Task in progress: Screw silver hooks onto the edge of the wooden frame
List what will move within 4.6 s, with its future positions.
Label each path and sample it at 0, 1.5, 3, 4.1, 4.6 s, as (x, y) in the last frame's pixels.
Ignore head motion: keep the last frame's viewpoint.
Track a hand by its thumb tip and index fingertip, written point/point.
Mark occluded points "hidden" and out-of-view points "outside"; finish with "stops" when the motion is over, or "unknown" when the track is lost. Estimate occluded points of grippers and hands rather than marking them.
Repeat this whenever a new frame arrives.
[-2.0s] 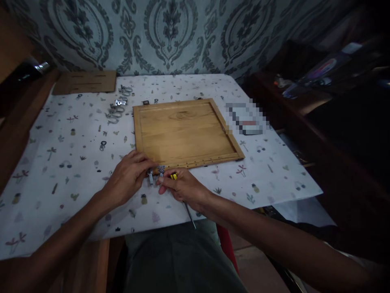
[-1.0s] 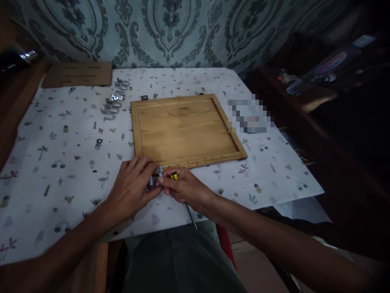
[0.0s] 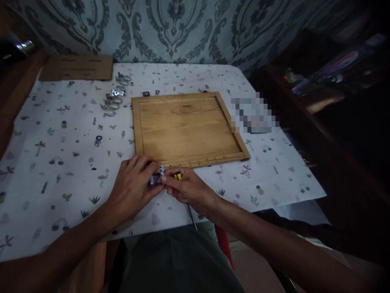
yellow and black screwdriver: (185, 198) (196, 153) (186, 157) stops
left hand: (160, 180)/(160, 169) (161, 182)/(160, 168) (163, 182)/(159, 170) (84, 133)/(94, 129) (97, 127)/(104, 129)
right hand: (152, 176)/(162, 183) (202, 120)/(183, 160) (194, 128)/(177, 167) (186, 131)/(172, 165) (186, 131)/(172, 162)

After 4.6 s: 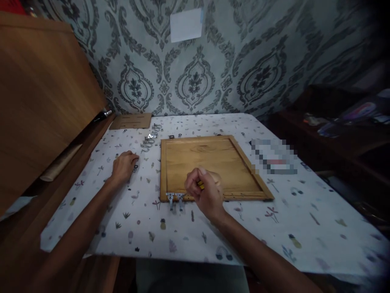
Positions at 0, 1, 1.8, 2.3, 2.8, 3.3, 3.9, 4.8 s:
yellow and black screwdriver: (199, 186) (204, 185) (208, 182) (209, 183) (211, 183) (210, 183) (206, 182) (206, 186)
left hand: (136, 159)/(140, 160) (153, 172)/(151, 173) (182, 194)/(180, 199) (187, 195)/(178, 201) (187, 196)/(182, 197) (172, 184)/(168, 186) (135, 165)/(137, 164) (183, 213)/(178, 195)
right hand: (198, 167)/(189, 189) (204, 164)/(189, 190) (207, 162)/(193, 187) (206, 160)/(195, 188) (211, 160)/(197, 187) (210, 160)/(194, 186) (207, 163)/(194, 187) (210, 164)/(193, 189)

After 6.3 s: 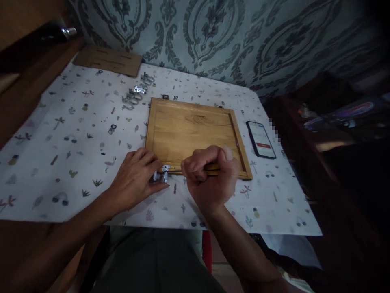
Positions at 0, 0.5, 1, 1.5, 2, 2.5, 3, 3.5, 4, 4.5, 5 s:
yellow and black screwdriver: (201, 169) (199, 165) (178, 156) (179, 154) (180, 156) (178, 154) (179, 154) (181, 155) (180, 154) (181, 154) (182, 157)
right hand: (221, 141)/(196, 176) (221, 132)/(192, 163) (193, 138)/(173, 149) (185, 143)/(185, 141) (175, 154)/(179, 148) (178, 155)/(176, 141) (167, 163)/(179, 140) (166, 157)/(181, 151) (167, 159)/(174, 147) (166, 162)/(177, 143) (166, 166)/(175, 156)

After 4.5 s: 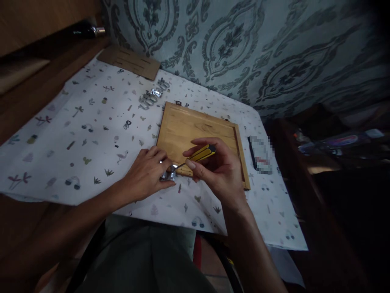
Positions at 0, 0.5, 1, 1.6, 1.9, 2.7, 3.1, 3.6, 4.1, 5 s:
right hand: (184, 160)/(193, 145) (182, 164)/(189, 157) (189, 159)/(190, 154) (198, 151)/(194, 150) (197, 153)/(193, 147) (194, 156)/(192, 154) (189, 157)/(192, 154) (188, 156)/(188, 152) (190, 158)/(187, 147) (185, 160)/(193, 151)

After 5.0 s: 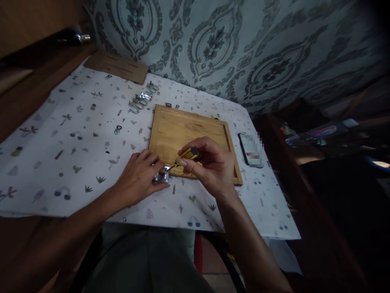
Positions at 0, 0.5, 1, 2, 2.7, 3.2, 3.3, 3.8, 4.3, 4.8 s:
yellow and black screwdriver: (184, 158) (184, 157) (184, 157) (197, 154) (192, 156) (191, 155) stops
right hand: (174, 161)/(182, 151) (172, 161)/(183, 156) (171, 164)/(181, 158) (180, 154)/(192, 155) (179, 156)/(187, 158) (177, 157)/(186, 157) (177, 157)/(185, 158) (176, 157)/(185, 160) stops

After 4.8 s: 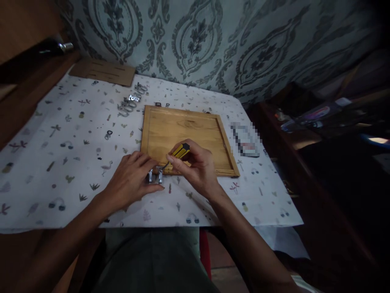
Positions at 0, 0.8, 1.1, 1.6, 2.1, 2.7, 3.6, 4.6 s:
left hand: (163, 184)/(158, 166) (105, 139)/(111, 136) (94, 125)/(104, 122) (112, 124)/(116, 127) (113, 128)/(115, 127) (164, 163)/(163, 166) (163, 166)/(160, 168) (166, 172)/(160, 163)

